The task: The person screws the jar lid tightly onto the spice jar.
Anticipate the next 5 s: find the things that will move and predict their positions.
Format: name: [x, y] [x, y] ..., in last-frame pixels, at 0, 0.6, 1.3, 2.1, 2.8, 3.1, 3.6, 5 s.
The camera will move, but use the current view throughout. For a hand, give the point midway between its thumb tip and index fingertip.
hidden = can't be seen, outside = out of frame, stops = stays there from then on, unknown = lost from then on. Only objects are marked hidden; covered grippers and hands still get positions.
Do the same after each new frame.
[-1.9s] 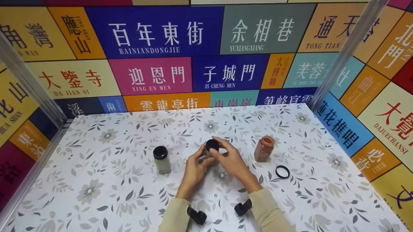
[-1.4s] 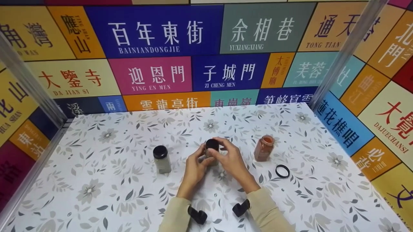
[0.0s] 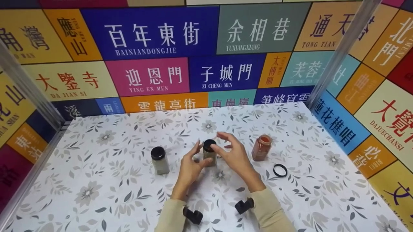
black jar lid: [280, 170] [280, 170] [280, 170] [280, 170] [280, 170] [280, 170] [281, 170] [283, 162]
left hand: [210, 146] [215, 142] [236, 143] [255, 149] [263, 147] [265, 145] stops
right hand: [219, 136] [236, 131] [260, 133] [276, 136] [282, 148] [282, 154] [281, 166] [284, 159]

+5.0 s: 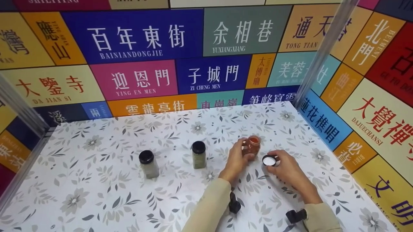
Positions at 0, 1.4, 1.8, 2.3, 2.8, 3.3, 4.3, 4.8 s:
black jar lid: [270, 160] [267, 144] [265, 140] [261, 138] [258, 136] [255, 138] stops
right hand: [272, 158] [269, 141] [268, 136] [264, 135] [260, 133] [256, 135] stops

